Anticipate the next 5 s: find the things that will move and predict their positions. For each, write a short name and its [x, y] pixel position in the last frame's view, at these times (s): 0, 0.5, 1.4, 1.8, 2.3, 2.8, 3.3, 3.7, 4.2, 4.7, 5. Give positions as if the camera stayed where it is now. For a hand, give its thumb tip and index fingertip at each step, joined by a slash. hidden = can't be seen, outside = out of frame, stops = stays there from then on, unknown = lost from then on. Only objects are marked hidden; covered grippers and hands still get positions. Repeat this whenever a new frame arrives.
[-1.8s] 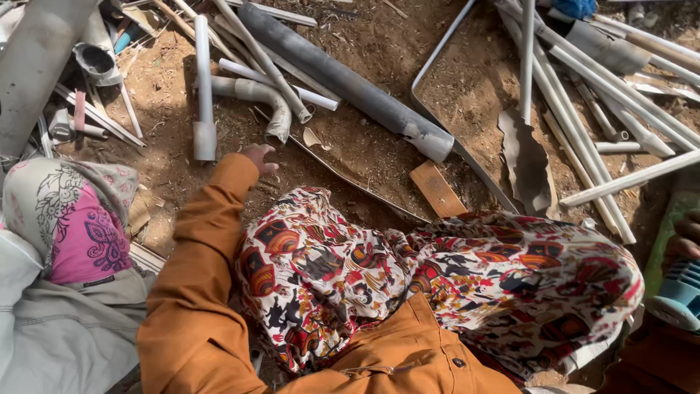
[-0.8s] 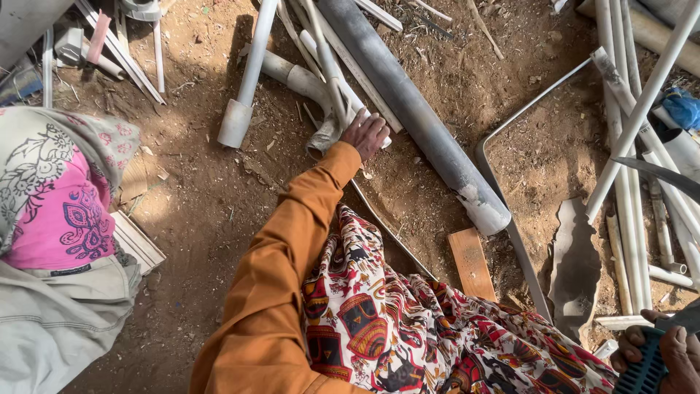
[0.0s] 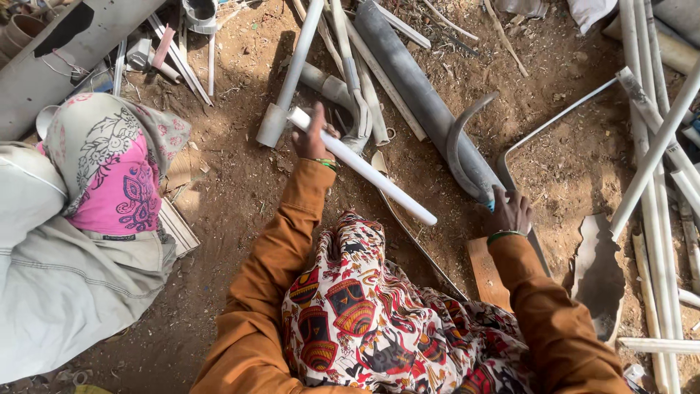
short white pipe: [364, 167] [442, 172] [334, 178] [382, 189] [448, 260] [434, 202] [502, 252] [503, 275] [534, 273] [608, 228] [610, 214]
short grey pipe with socket fitting: [292, 71] [289, 88] [306, 159] [308, 162] [309, 154] [421, 116] [476, 270] [478, 285] [485, 237] [532, 207] [533, 168]
sickle with blue handle: [459, 164] [433, 211] stops
left hand: [316, 108]/[317, 118] [312, 126]/[267, 115] [330, 225]/[307, 211] [319, 216]/[312, 208] [333, 212]/[313, 199] [319, 200]/[320, 162] [378, 194]/[404, 204] [419, 160]/[446, 156] [413, 157]/[449, 133] [566, 116]/[554, 79] [573, 105]/[561, 78]
right hand: [481, 201]/[494, 183] [468, 229]/[484, 210] [400, 222]/[405, 201] [431, 221]/[438, 200] [506, 282]/[517, 256] [479, 244]/[503, 221] [521, 291]/[532, 266] [482, 331]/[490, 276] [510, 316]/[544, 270] [499, 292]/[550, 243] [497, 273]/[559, 243]

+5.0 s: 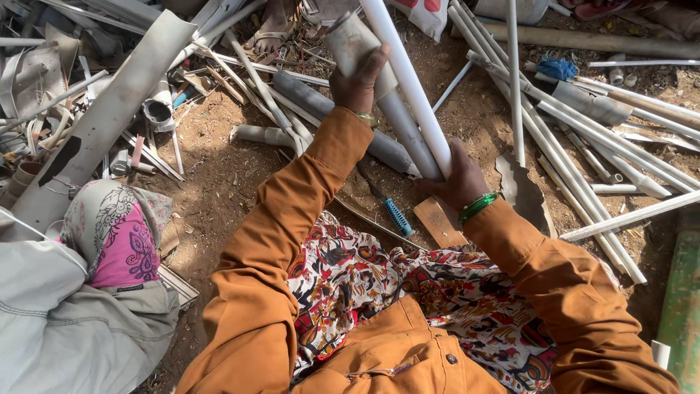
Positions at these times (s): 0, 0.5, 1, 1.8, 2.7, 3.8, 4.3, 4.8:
short white pipe: [408, 85] [543, 118] [397, 149] [392, 111] hidden hidden hidden hidden
short grey pipe with socket fitting: [388, 101] [351, 98] [335, 83] [356, 116] hidden hidden hidden hidden
long thin grey pipe: [660, 356] [660, 356] [660, 356] [660, 356] [660, 356] outside [682, 332] hidden
left hand: [382, 54]/[377, 48] [291, 30]/[292, 34] [321, 32]/[305, 24] [359, 53]/[363, 64] [396, 157]/[388, 133] [336, 155]/[330, 135] [353, 145]/[349, 124] [377, 158]/[376, 141]
right hand: [417, 186]/[441, 146] [477, 161]/[501, 150] [404, 212]/[416, 200] [388, 208]/[402, 161] outside outside [647, 295]/[690, 289] unknown

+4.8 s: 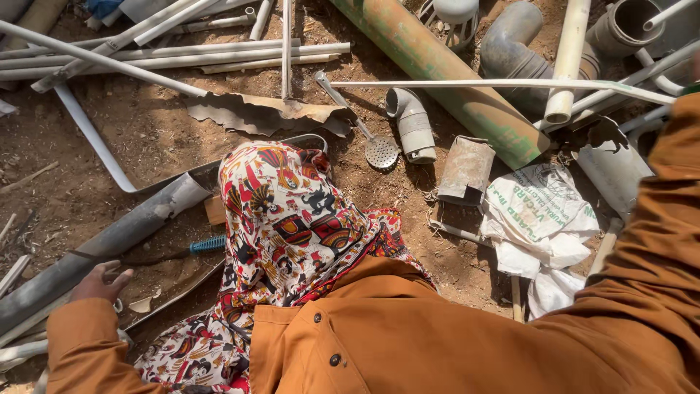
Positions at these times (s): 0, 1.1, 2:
long thin bent white strip: [503, 83] [481, 85] hidden
left hand: [134, 274]/[116, 266] [136, 292]/[115, 292] [146, 289]/[127, 288]

